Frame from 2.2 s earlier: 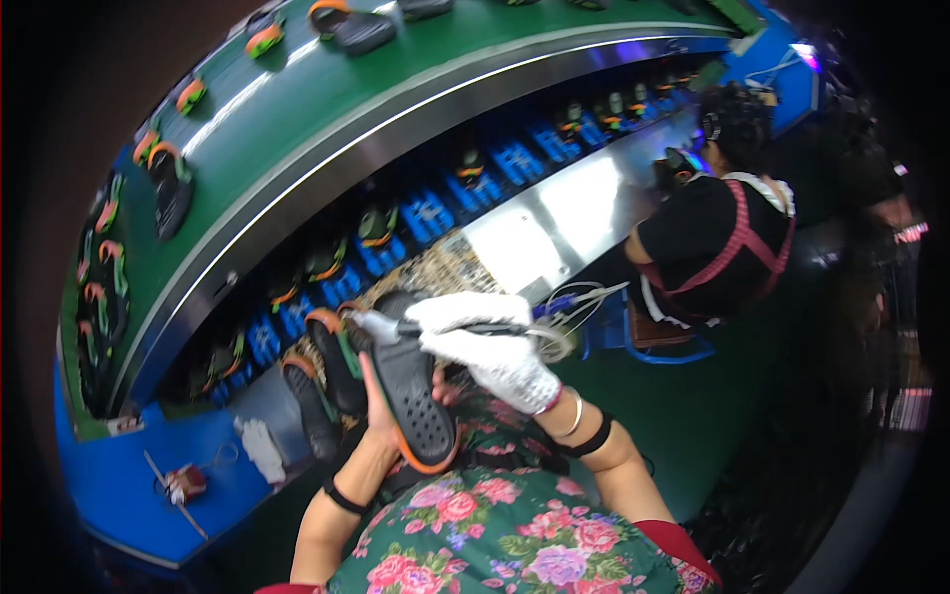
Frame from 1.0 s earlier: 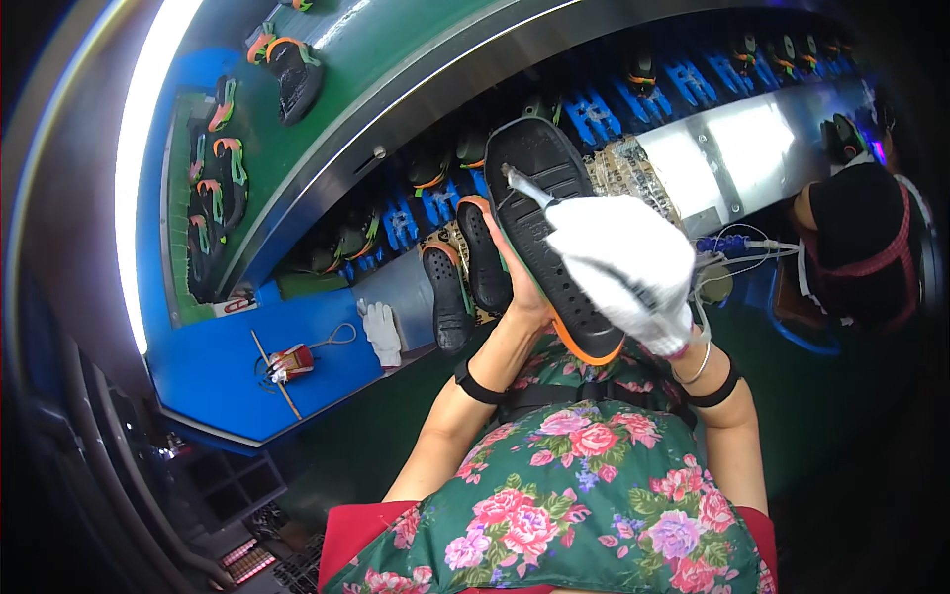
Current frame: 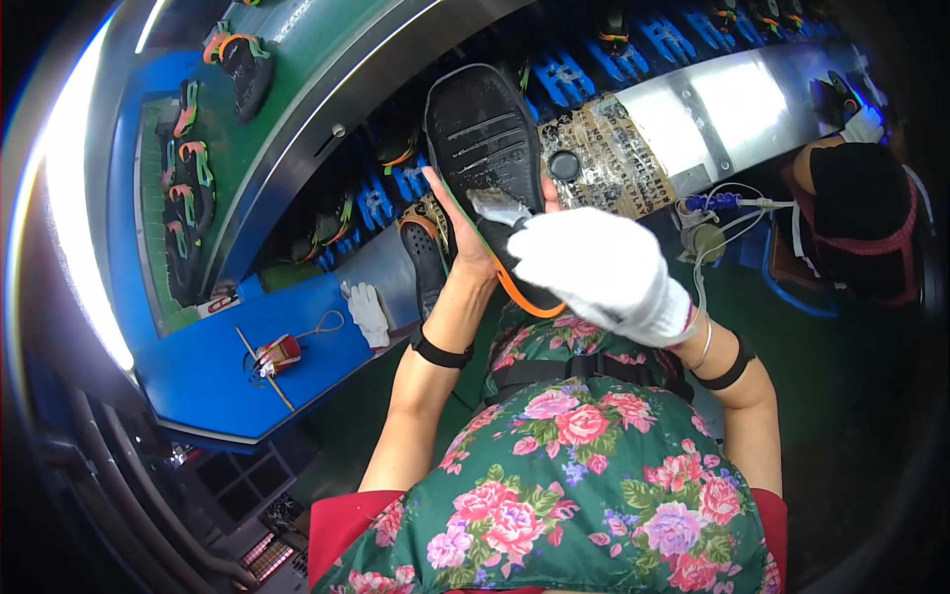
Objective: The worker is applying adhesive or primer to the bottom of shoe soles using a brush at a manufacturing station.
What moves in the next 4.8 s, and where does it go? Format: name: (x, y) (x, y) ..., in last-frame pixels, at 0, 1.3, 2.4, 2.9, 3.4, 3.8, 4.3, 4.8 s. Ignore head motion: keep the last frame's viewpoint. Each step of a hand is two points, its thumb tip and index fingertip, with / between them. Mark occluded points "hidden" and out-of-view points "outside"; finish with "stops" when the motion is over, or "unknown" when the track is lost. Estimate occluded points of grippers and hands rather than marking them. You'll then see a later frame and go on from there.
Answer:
glue brush with feed tube: (531, 226) (563, 254) (565, 237) (543, 286) (558, 253) (602, 181) (597, 204) (592, 113)
black sole with orange-green trim: (494, 186) (448, 159) (469, 142) (533, 161) (563, 174) (533, 190) (535, 176) (571, 184)
left hand: (408, 179)/(522, 156) (350, 191)/(492, 141) (365, 165)/(503, 114) (407, 125)/(567, 118) (503, 106)/(576, 139) (502, 169)/(539, 160) (454, 181)/(524, 152) (514, 190)/(587, 177)
right hand: (551, 277)/(527, 261) (577, 274)/(575, 265) (581, 264)/(577, 254) (571, 311)/(556, 297) (584, 293)/(567, 284) (613, 210)/(606, 188) (606, 234)/(597, 214) (614, 199)/(584, 157)

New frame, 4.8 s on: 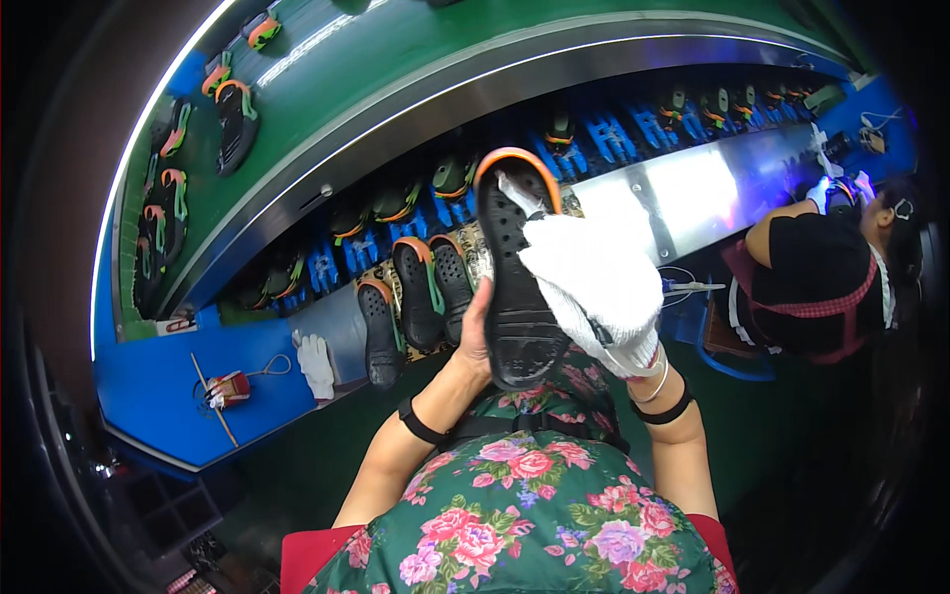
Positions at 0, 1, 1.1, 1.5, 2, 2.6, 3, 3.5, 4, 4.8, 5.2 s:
glue brush with feed tube: (545, 220) (504, 262) (491, 282) (475, 318) (500, 312) (502, 318) (501, 323) (497, 357) (531, 298) (537, 265) (539, 304)
black sole with orange-green trim: (520, 270) (467, 226) (464, 223) (452, 223) (445, 221) (476, 220) (486, 220) (541, 254) (523, 248) (275, 128) (272, 119)
left hand: (469, 271)/(534, 265) (418, 237)/(514, 202) (421, 233)/(515, 201) (409, 229)/(494, 191) (403, 231)/(493, 192) (401, 227)/(511, 206) (424, 221)/(513, 207) (474, 244)/(514, 248) (470, 245)/(522, 246) (224, 162)/(297, 94) (281, 103)/(286, 88)
right hand: (554, 292)/(532, 258) (515, 314)/(503, 294) (502, 331)/(485, 312) (500, 349)/(488, 337) (519, 338)/(515, 329) (521, 356)/(511, 350) (518, 363)/(509, 355) (524, 385)/(506, 382) (552, 303)/(543, 290) (557, 276)/(555, 255) (546, 314)/(541, 295)

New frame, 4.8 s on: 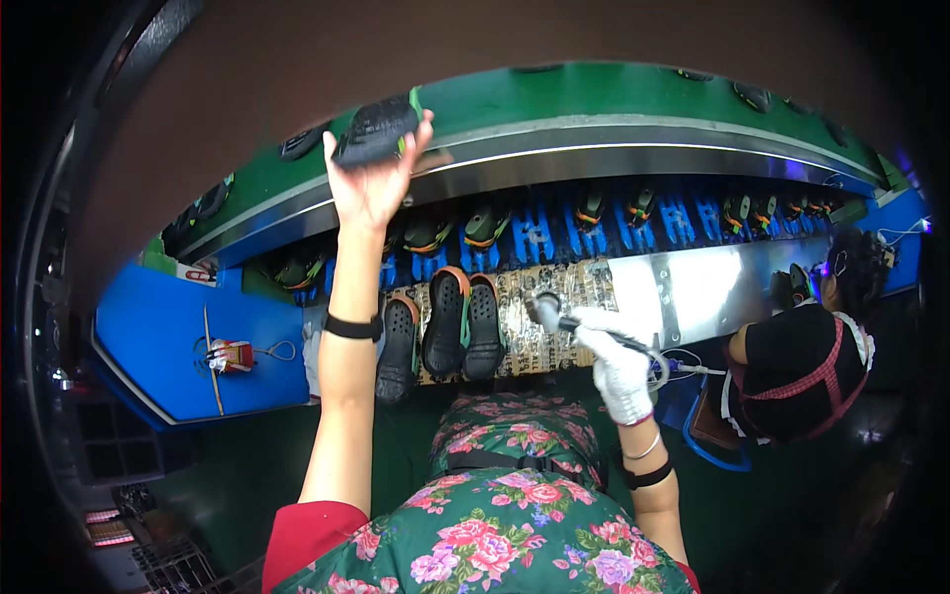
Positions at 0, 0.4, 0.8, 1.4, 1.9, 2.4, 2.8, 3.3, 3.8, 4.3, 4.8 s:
glue brush with feed tube: (573, 324) (561, 359) (562, 348) (627, 325) (566, 333) (589, 285) (574, 284) (542, 319) (563, 322) (551, 357) (560, 366)
black sole with orange-green trim: (377, 132) (376, 124) (375, 115) (374, 104) stops
black sole with orange-green trim: hidden hidden hidden (462, 321) (527, 384) (554, 335) (547, 335) (529, 313) (525, 304) (516, 289) (505, 275)
left hand: (325, 144)/(408, 109) (388, 112)/(389, 98) (512, 66)/(496, 54) (400, 222)/(414, 223) (487, 330)/(560, 360) (493, 304)/(561, 297) (486, 302)/(564, 304) (478, 302)/(553, 309) (465, 276)/(548, 285) (457, 272)/(552, 298) (425, 275)/(543, 276)
right hand: (587, 337)/(590, 319) (565, 368)/(565, 351) (569, 355)/(569, 340) (635, 344)/(637, 322) (580, 350)/(580, 327) (596, 325)/(595, 306) (571, 359)/(568, 322) (555, 367)/(547, 343) (565, 371)/(558, 353) (563, 389)/(559, 376) (565, 399)/(568, 390)

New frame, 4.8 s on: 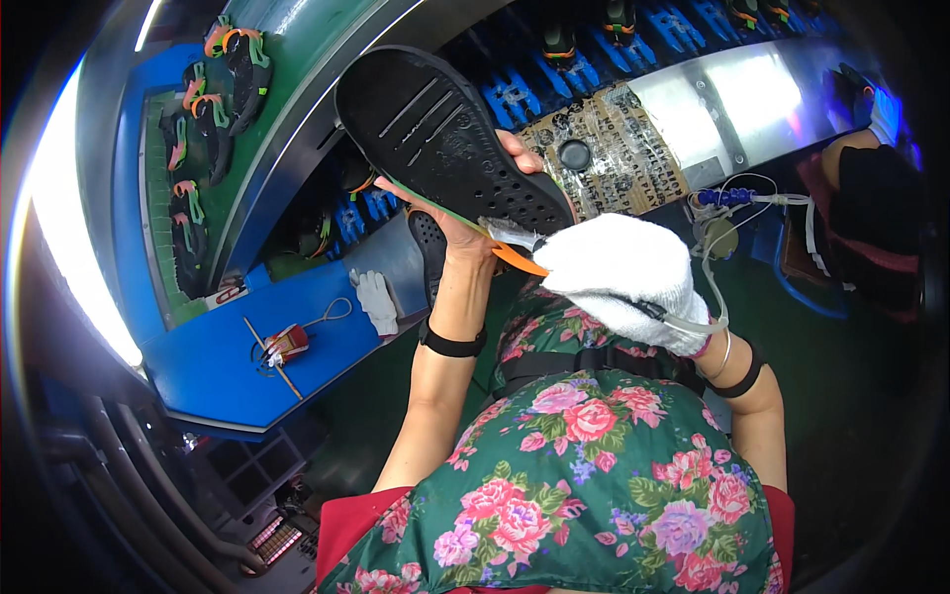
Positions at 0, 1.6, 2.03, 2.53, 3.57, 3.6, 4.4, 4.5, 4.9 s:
glue brush with feed tube: (546, 247) (593, 255) (580, 290) (577, 275) (649, 201) (655, 196) (603, 156) (588, 185) (601, 148)
black sole with orange-green trim: (450, 156) (482, 141) (534, 154) (590, 172) (578, 177) (583, 179) (593, 165) (584, 164) (542, 131)
left hand: (366, 199)/(494, 136) (384, 173)/(527, 124) (416, 136)/(571, 122) (526, 116)/(601, 147) (508, 196)/(577, 175) (514, 193)/(581, 173) (539, 176)/(617, 174) (531, 170)/(616, 165) (493, 132)/(598, 103)
right hand: (570, 286)/(564, 277) (609, 287)/(609, 280) (604, 308)/(598, 297) (603, 318)/(589, 311) (659, 242)/(656, 221) (664, 239)/(659, 217) (634, 235)/(610, 211) (631, 228)/(612, 210) (615, 209)/(605, 200)

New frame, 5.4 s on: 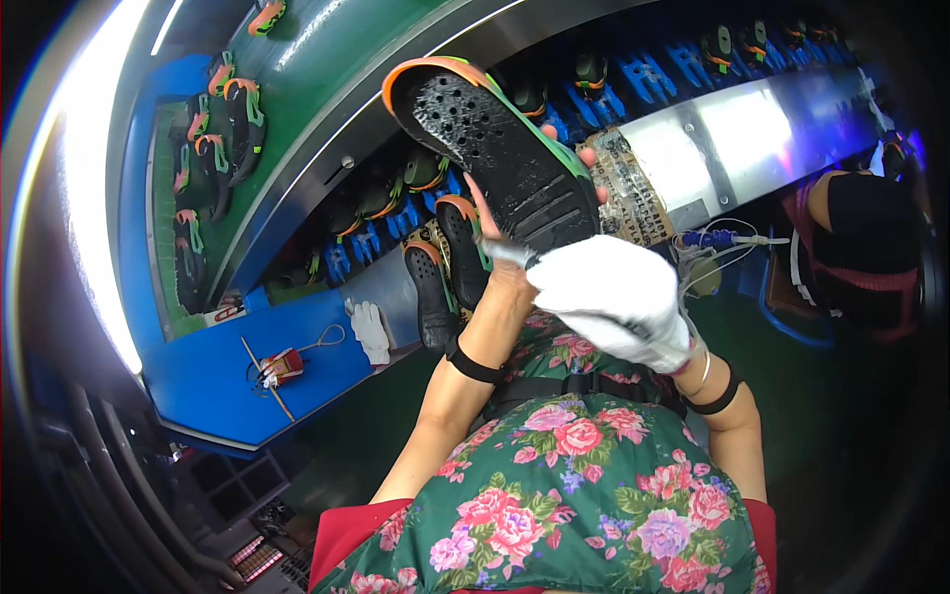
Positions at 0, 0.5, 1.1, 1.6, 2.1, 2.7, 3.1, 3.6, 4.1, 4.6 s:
glue brush with feed tube: (536, 263) (558, 253) (541, 277) (532, 314) (534, 274) (571, 253) (577, 255) (600, 252) (618, 249) (672, 203)
black sole with orange-green trim: (502, 166) (513, 154) (518, 175) (536, 173) (473, 218) (278, 123) (269, 114) (257, 100) stops
black sole with orange-green trim: hidden hidden hidden hidden hidden hidden hidden outside outside (448, 176)
left hand: (460, 166)/(550, 126) (448, 159)/(555, 130) (457, 170)/(564, 160) (483, 177)/(546, 172) (425, 241)/(506, 204) (266, 138)/(302, 83) (277, 128)/(318, 86) outside outside (300, 138)/(296, 125)
right hand: (562, 300)/(550, 288) (579, 303)/(566, 290) (567, 322)/(555, 313) (562, 331)/(556, 319) (569, 281)/(561, 274) (584, 262)/(578, 244) (587, 262)/(583, 247) (610, 258)/(607, 242) (628, 256)/(626, 242) (688, 214)/(692, 197)

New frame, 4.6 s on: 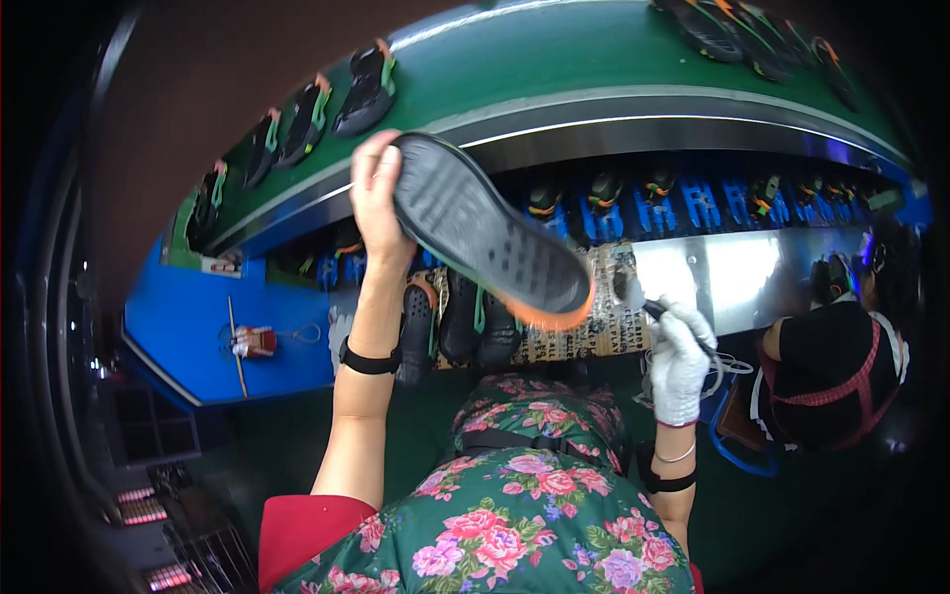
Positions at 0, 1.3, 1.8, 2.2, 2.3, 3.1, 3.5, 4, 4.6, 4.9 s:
glue brush with feed tube: (656, 310) (555, 308) (579, 295) (569, 321) (559, 337) (574, 341) (569, 357) (580, 361) stops
black sole with orange-green trim: (490, 233) (572, 326) (554, 318) (547, 307) (541, 306) (534, 275) (521, 266) (521, 262) (533, 245) (539, 244)
left hand: (396, 149)/(394, 136) (506, 296)/(594, 300) (493, 291)/(572, 281) (501, 295)/(569, 285) (500, 294)/(570, 285) (465, 254)/(576, 283) (441, 256)/(563, 270) (429, 259)/(565, 267) (445, 240)/(572, 251) (454, 233)/(582, 230)
right hand: (667, 322)/(674, 309) (572, 359)/(554, 330) (582, 357)/(575, 335) (575, 369)/(566, 353) (571, 378)/(563, 359) (579, 384)/(571, 370) (576, 395)/(574, 384) (589, 388)/(591, 380) (587, 388)/(590, 380) (595, 381)/(597, 378)

